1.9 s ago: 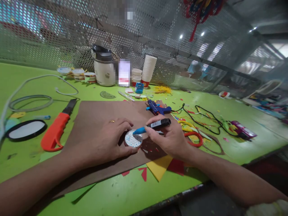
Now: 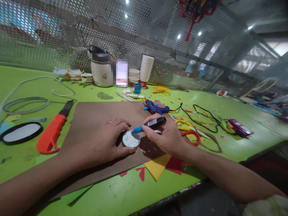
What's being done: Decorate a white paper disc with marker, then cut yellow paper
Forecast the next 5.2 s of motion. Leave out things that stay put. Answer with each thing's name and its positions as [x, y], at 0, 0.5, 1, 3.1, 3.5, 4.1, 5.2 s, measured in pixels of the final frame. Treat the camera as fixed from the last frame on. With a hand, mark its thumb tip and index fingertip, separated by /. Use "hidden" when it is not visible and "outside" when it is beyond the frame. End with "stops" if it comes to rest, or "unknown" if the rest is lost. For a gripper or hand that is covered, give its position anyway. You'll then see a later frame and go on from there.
blue and black marker: [149, 125] [150, 124] [148, 126] [156, 86] [144, 76] [137, 81] [152, 116]
left hand: [136, 148]/[131, 135] [136, 148]/[132, 135] [135, 148]/[131, 135] [131, 147]/[130, 132] [129, 145]/[130, 133] [128, 147]/[129, 135] [135, 146]/[132, 134]
right hand: [142, 128]/[144, 127] [143, 127]/[145, 126] [143, 129]/[143, 128] [156, 80]/[152, 87] [142, 70]/[144, 69] [134, 78]/[136, 78] [150, 108]/[151, 114]

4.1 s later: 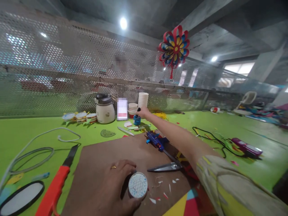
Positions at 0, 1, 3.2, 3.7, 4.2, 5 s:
blue and black marker: [138, 112] [158, 154] [156, 161] [158, 160] [157, 163] [155, 164]
left hand: [138, 195]/[138, 177] [145, 192]/[141, 176] stops
right hand: [135, 111]/[137, 109] [155, 147]/[158, 152] [152, 163]/[154, 163] [154, 159]/[156, 161] [152, 164]/[154, 164] [151, 166]/[153, 165]

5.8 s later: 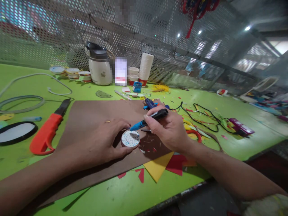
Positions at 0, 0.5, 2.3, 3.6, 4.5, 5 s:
right hand: [145, 119]/[146, 120] [141, 123]/[144, 123] [144, 120]/[146, 123] [148, 116]/[151, 121] [140, 125]/[142, 124] [140, 127]/[142, 126]

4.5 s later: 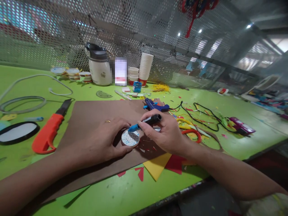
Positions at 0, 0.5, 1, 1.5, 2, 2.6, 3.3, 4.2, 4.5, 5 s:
white paper disc with red rim: [130, 137] [131, 138] [130, 137] [129, 135] [129, 132] [126, 134] [126, 136] [126, 127] [126, 127] [127, 129]
blue and black marker: [145, 123] [144, 124] [153, 119] [170, 97] [165, 92] [169, 84] [141, 79] [143, 78] stops
left hand: [132, 145]/[131, 133] [133, 145]/[132, 133] [134, 145]/[131, 134] [134, 143]/[129, 129] [134, 144]/[128, 122] [129, 142]/[129, 129] [125, 144]/[128, 132] [130, 136]/[127, 118] [127, 136]/[124, 119] [130, 137]/[126, 123]
right hand: [139, 124]/[142, 124] [139, 126]/[141, 125] [148, 116]/[151, 119] [166, 94]/[164, 96] [161, 95]/[160, 89] [169, 78]/[166, 82] [139, 73]/[142, 73] [133, 140]/[126, 111] [127, 144]/[124, 118] [130, 139]/[129, 129]

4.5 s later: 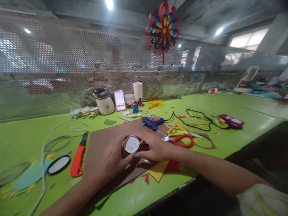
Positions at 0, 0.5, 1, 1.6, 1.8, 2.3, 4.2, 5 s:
white paper disc with red rim: [132, 145] [133, 146] [130, 140] [134, 143] [134, 143] [135, 146] [127, 141] [112, 128]
scissors with red and yellow handles: [169, 139] [169, 139] [169, 139] [169, 139] [169, 139] [169, 139] [167, 139] [163, 124]
left hand: [134, 152]/[130, 139] [136, 152]/[132, 142] [133, 147]/[130, 133] [134, 151]/[133, 136] [133, 151]/[133, 136] [137, 153]/[133, 136] [131, 142]/[131, 139] [111, 130]/[118, 121]
right hand: [134, 158]/[129, 138] [136, 153]/[135, 146] [143, 134]/[141, 138] [139, 148]/[138, 146] [141, 139]/[140, 148] [142, 140]/[142, 147] [179, 141]/[167, 135] [163, 136]/[155, 127]

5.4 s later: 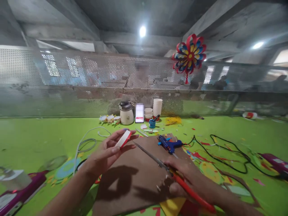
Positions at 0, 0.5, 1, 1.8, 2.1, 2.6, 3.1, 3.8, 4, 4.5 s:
white paper disc with red rim: [123, 139] [131, 147] [127, 147] [129, 148] [129, 148] [130, 149] stops
scissors with red and yellow handles: [168, 170] [168, 180] [168, 177] [169, 179] [170, 180] [169, 180] [168, 179] [168, 179] [168, 179] [170, 181]
left hand: [120, 147]/[127, 131] [128, 156]/[135, 137] [129, 160]/[132, 135] [129, 163]/[136, 136] [129, 164]/[136, 136] [130, 162]/[138, 139] [130, 161]/[138, 140] [130, 162]/[137, 138] [131, 162]/[136, 139] [130, 164]/[137, 140]
right hand: [167, 190]/[162, 174] [170, 212]/[163, 184] [168, 206]/[165, 180] [172, 211]/[163, 179] outside/[163, 182] [173, 211]/[161, 181] [173, 212]/[163, 182] [171, 206]/[159, 179] [172, 211]/[161, 182] outside/[162, 183]

